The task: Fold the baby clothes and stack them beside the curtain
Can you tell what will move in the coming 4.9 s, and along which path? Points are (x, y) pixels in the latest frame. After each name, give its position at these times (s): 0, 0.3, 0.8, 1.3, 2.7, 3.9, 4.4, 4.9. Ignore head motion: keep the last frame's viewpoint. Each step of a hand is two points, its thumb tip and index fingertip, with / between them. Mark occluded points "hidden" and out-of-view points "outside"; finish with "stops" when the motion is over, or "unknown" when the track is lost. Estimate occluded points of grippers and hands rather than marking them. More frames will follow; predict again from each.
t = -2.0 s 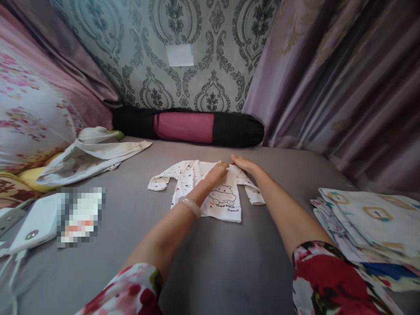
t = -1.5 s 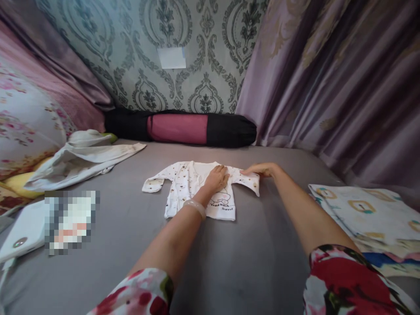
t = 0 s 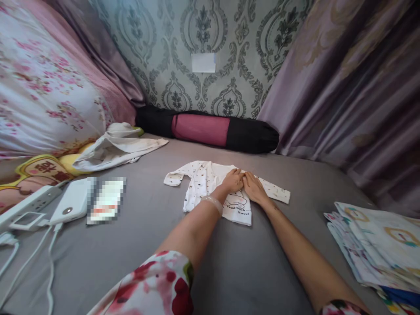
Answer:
left hand: (241, 180)/(245, 175) (236, 181)/(241, 175) (187, 181)/(191, 176) (172, 178)/(165, 180) (165, 160)/(165, 158) (187, 201)/(180, 209) (182, 203)/(180, 209) (187, 199)/(184, 201)
right hand: (244, 178)/(243, 173) (242, 180)/(245, 173) (224, 173)/(231, 167) (211, 171)/(214, 172) (194, 172)/(198, 164) (249, 207)/(252, 213) (248, 212)/(248, 212) (245, 210)/(248, 209)

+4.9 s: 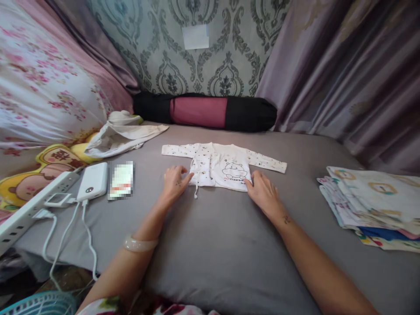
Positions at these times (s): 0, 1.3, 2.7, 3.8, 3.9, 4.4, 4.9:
left hand: (193, 174)/(190, 175) (215, 175)/(214, 179) (195, 175)/(198, 170) (214, 178)/(220, 179) (215, 178)/(219, 179) (218, 178)/(216, 181) (223, 178)/(221, 169)
right hand: (246, 179)/(249, 179) (221, 166)/(221, 169) (217, 152)/(217, 150) (224, 152)/(219, 152) (224, 152)/(220, 152) (223, 155)/(222, 148) (229, 168)/(232, 159)

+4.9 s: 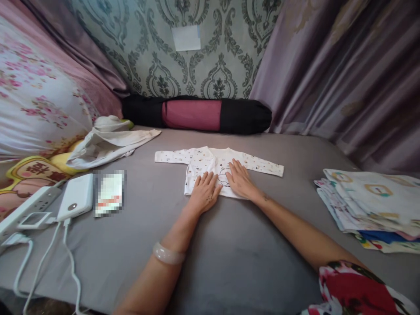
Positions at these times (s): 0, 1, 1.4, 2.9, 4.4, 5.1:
left hand: (220, 187)/(217, 176) (221, 189)/(219, 177) (219, 184)/(211, 175) (185, 178)/(185, 180) (233, 165)/(235, 160) (242, 163)/(241, 155)
right hand: (226, 174)/(228, 165) (223, 153)/(226, 149) (206, 148)/(208, 150) (206, 179)/(211, 168) (277, 162)/(277, 158) (274, 162)/(274, 163)

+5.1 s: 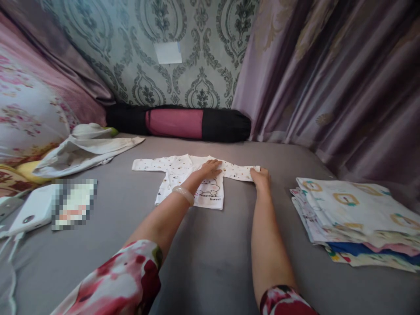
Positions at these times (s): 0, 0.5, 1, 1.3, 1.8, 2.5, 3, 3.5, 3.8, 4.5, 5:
right hand: (252, 170)/(252, 170) (248, 156)/(248, 157) (232, 155)/(232, 156) (223, 157)/(223, 157) (205, 168)/(202, 160) (197, 169)/(200, 162) (198, 170)/(201, 163) (210, 167)/(218, 160) (208, 165)/(215, 159) (191, 168)/(194, 160) (187, 170)/(190, 164)

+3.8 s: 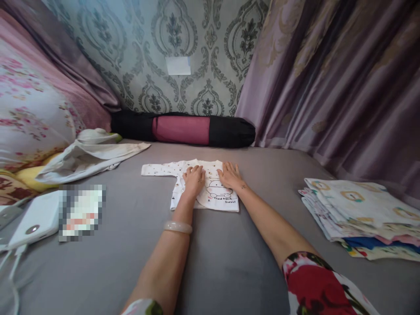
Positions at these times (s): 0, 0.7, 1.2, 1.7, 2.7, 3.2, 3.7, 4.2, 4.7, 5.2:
left hand: (204, 172)/(203, 168) (196, 171)/(197, 166) (187, 171)/(190, 166) (176, 167)/(182, 163) unknown
right hand: (218, 170)/(223, 163) (202, 172)/(204, 165) (198, 174)/(199, 169) (188, 168)/(192, 161) (166, 170)/(164, 171) (153, 172)/(152, 174) unknown

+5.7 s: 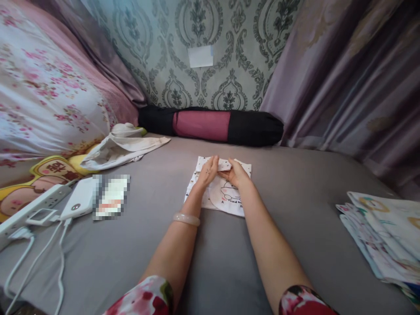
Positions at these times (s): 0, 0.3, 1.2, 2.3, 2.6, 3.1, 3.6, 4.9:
left hand: (219, 160)/(221, 161) (208, 170)/(210, 162) (213, 169)/(214, 165) (214, 168)/(210, 162) (213, 168)/(209, 162) (213, 169)/(208, 161) (210, 201)/(212, 188) (185, 208)/(190, 207)
right hand: (228, 159)/(221, 160) (227, 167)/(224, 166) (214, 171)/(213, 164) (225, 171)/(224, 165) (226, 173)/(225, 165) (225, 175)/(225, 166) (220, 206)/(216, 191) (253, 221)/(247, 219)

